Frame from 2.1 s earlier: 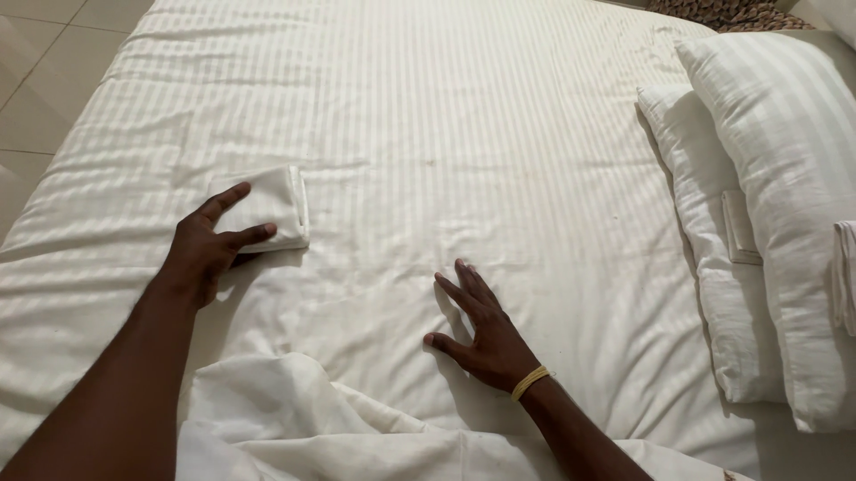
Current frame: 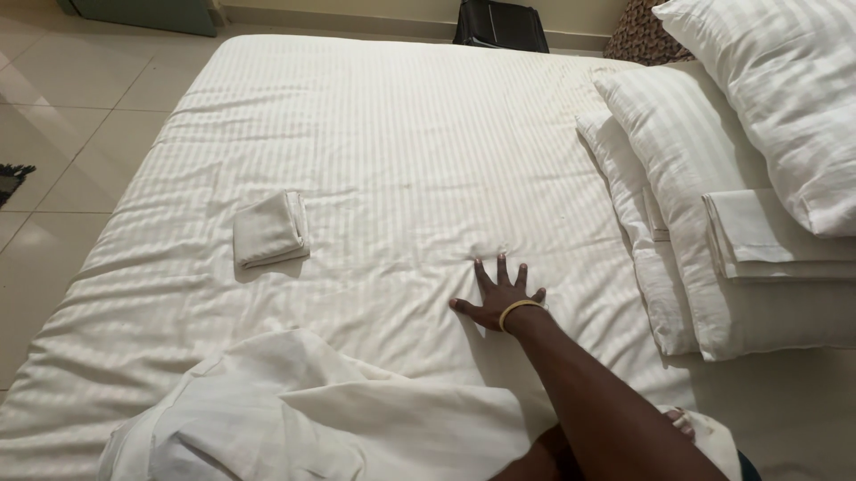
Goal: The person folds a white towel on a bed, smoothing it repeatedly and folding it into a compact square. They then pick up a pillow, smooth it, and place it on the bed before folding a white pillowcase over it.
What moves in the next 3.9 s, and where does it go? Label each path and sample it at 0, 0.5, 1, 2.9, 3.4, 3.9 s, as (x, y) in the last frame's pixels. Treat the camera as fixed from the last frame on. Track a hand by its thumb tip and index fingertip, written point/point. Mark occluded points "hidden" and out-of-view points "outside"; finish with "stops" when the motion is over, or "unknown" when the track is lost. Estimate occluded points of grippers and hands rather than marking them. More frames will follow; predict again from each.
white striped pillow: (782, 94) (782, 94) (782, 94) hidden hidden (740, 138)
loose white bed sheet: hidden hidden (377, 412) (457, 299) stops
right hand: (449, 306)/(478, 261) (447, 309)/(477, 262) (444, 307)/(454, 270) unknown

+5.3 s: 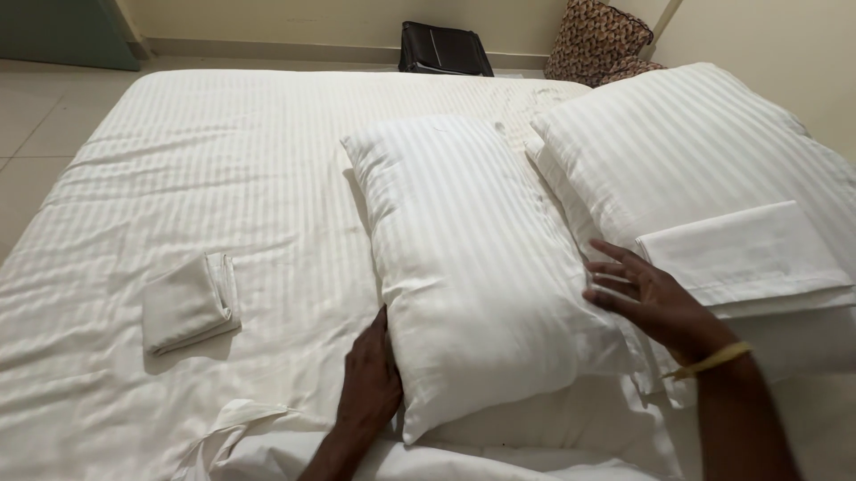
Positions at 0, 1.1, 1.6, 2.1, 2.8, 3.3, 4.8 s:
white striped pillow: (475, 267) (442, 271) (393, 264) (397, 282) (400, 280) (413, 297) (412, 273)
left hand: (409, 381)/(370, 338) (369, 315)/(350, 286) (294, 298)/(288, 283) (350, 317)/(331, 293) (370, 346)/(325, 294) (354, 305)/(335, 339) (422, 285)/(398, 247)
right hand: (586, 302)/(583, 248) (504, 290)/(528, 255) (450, 315)/(478, 271) (443, 319)/(465, 276) (451, 306)/(478, 269) (484, 298)/(513, 292) (426, 313)/(425, 270)

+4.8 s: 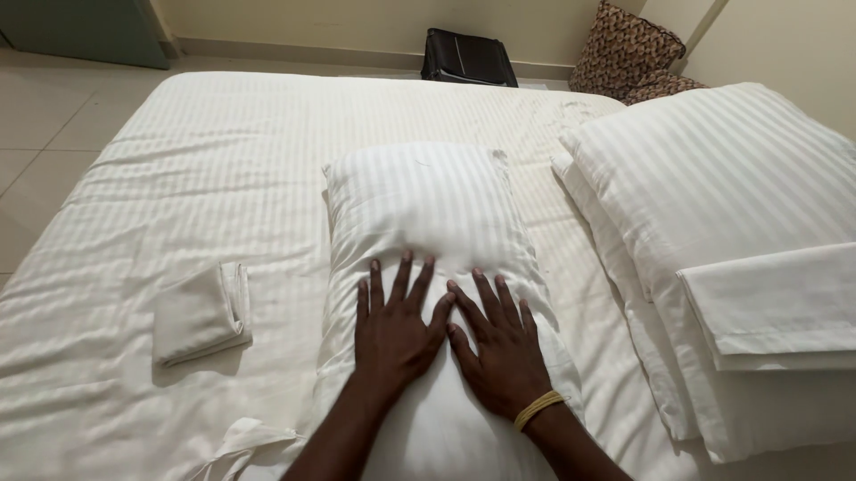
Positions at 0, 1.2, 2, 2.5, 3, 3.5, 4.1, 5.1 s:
left hand: (451, 300)/(425, 256) (509, 247)/(478, 213) (478, 199)/(443, 167) (477, 218)/(453, 181) (494, 212)/(449, 169) (445, 215)/(397, 186) (429, 236)/(410, 189) (439, 215)/(406, 180)
right hand: (453, 330)/(454, 283) (456, 331)/(464, 292) (451, 345)/(456, 301) (452, 344)/(456, 302) (453, 345)/(459, 300) (456, 346)/(462, 301) (426, 252)/(435, 219) (447, 188)/(474, 172)

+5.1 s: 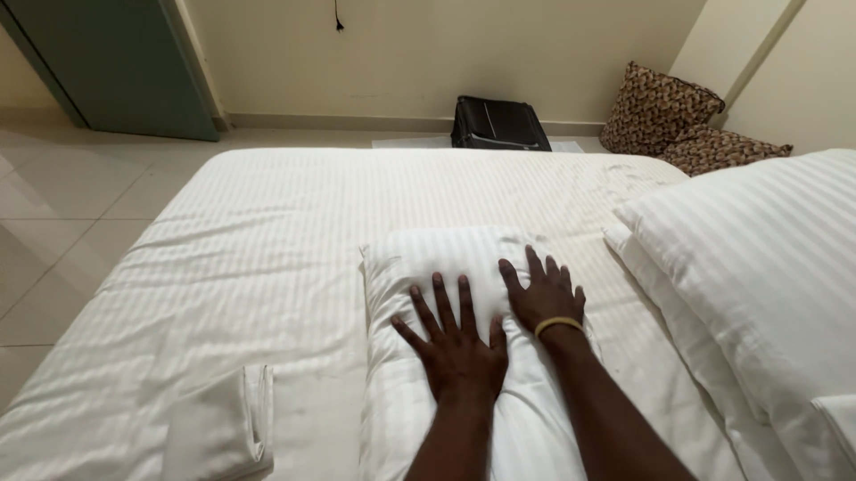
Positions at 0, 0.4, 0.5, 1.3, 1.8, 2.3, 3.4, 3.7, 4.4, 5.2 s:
white striped pillow: (475, 358) (475, 358) (475, 358) (475, 358) (475, 358) (475, 358) (495, 400) (499, 394) (592, 378) (549, 428)
left hand: (499, 313)/(459, 271) (498, 315)/(467, 274) (495, 310)/(461, 273) (457, 242)/(408, 230) (466, 264)/(449, 238) (470, 260)/(414, 237) (435, 352)/(383, 335) (477, 296)/(440, 248) (520, 333)/(473, 305) (499, 380)/(400, 333)
right hand: (501, 271)/(529, 250) (500, 301)/(499, 262) (497, 304)/(500, 265) (499, 287)/(511, 252) (475, 255)/(501, 227) (487, 256)/(509, 230) (541, 295)/(586, 272) (561, 282)/(568, 294) (608, 206)/(569, 212) (605, 322)/(594, 321)

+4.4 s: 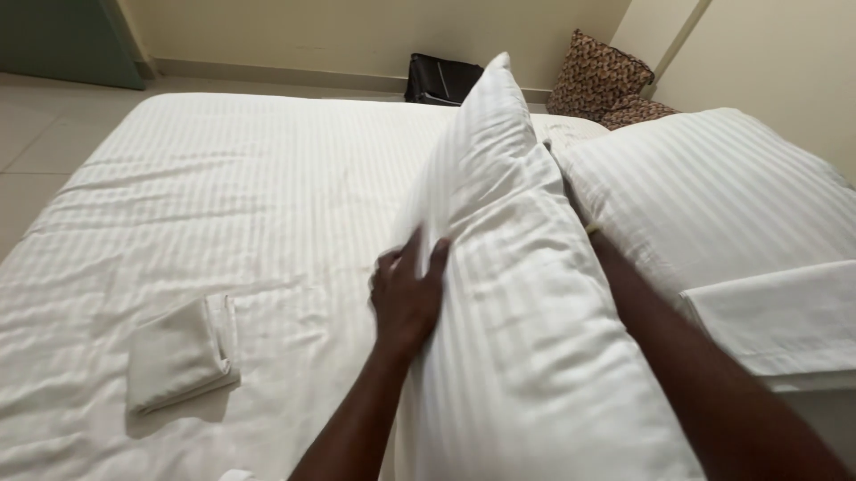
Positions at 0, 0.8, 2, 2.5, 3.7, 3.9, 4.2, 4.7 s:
white striped pillow: (515, 301) (482, 346) (411, 342) (411, 342) (411, 342) (411, 342) (414, 343) (420, 362)
left hand: (446, 246)/(413, 232) (425, 275)/(349, 248) (429, 267)/(405, 238) (398, 256)/(355, 226) (390, 235)/(341, 232) (374, 233)/(326, 231) (380, 238)/(332, 238) (372, 271)/(322, 264)
right hand: (523, 150)/(496, 159) (527, 256)/(521, 258) (456, 313)/(440, 271) (424, 286)/(418, 262) (423, 251)/(461, 225) (445, 247)/(487, 229) (451, 249)/(492, 234) (449, 269)/(491, 245)

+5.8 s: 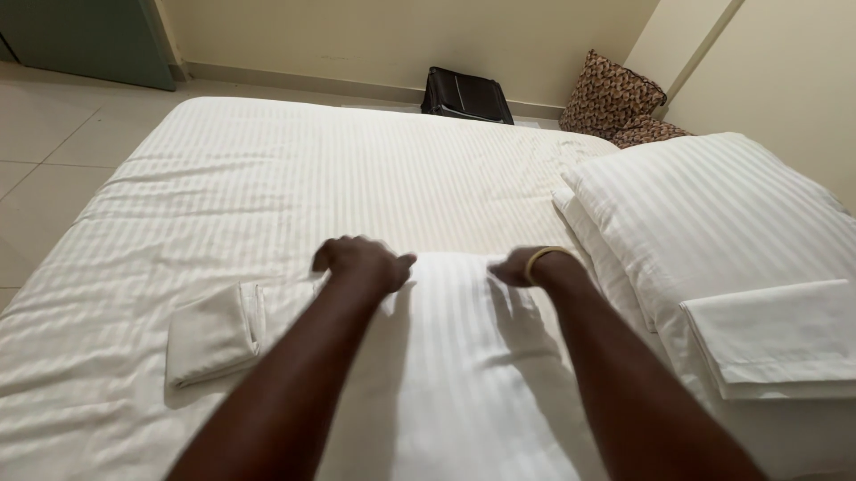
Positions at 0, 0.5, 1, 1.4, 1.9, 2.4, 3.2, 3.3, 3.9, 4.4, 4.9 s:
small folded white pillowcase: (215, 334) (215, 334) (215, 334) (215, 334) (211, 340) (224, 333) (416, 297) (417, 297) (423, 292) (425, 289) (420, 279)
white striped pillow: (448, 371) (432, 378) stops
left hand: (413, 257)/(370, 262) (438, 274)/(407, 257) (437, 272)/(399, 257) (424, 272)/(388, 262) (287, 314)/(257, 297) (265, 343)/(204, 291) (470, 312)/(465, 273) (469, 314)/(468, 275) (443, 346)/(434, 281) (433, 321)/(430, 293) (368, 274)/(376, 267)
right hand: (484, 250)/(505, 252) (445, 277)/(453, 257) (454, 273)/(479, 254) (480, 276)/(512, 265) (431, 301)/(456, 268) (432, 301)/(458, 270) (460, 310)/(464, 277) (467, 311)/(469, 282) (487, 310)/(476, 298) (465, 308)/(467, 279) (461, 305)/(488, 260)

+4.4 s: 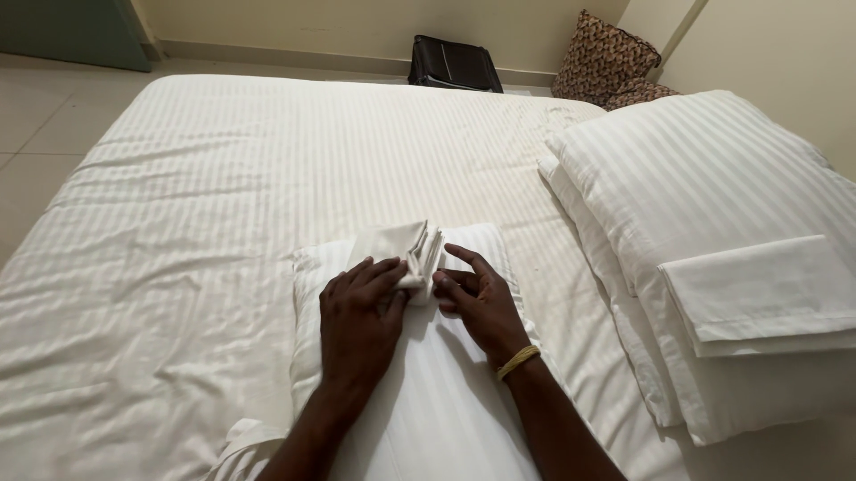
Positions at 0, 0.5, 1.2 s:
left hand: (406, 293)/(403, 265) (335, 248)/(345, 241) (409, 306)/(396, 259)
right hand: (440, 278)/(443, 250) (434, 276)/(461, 228) (433, 293)/(427, 255)

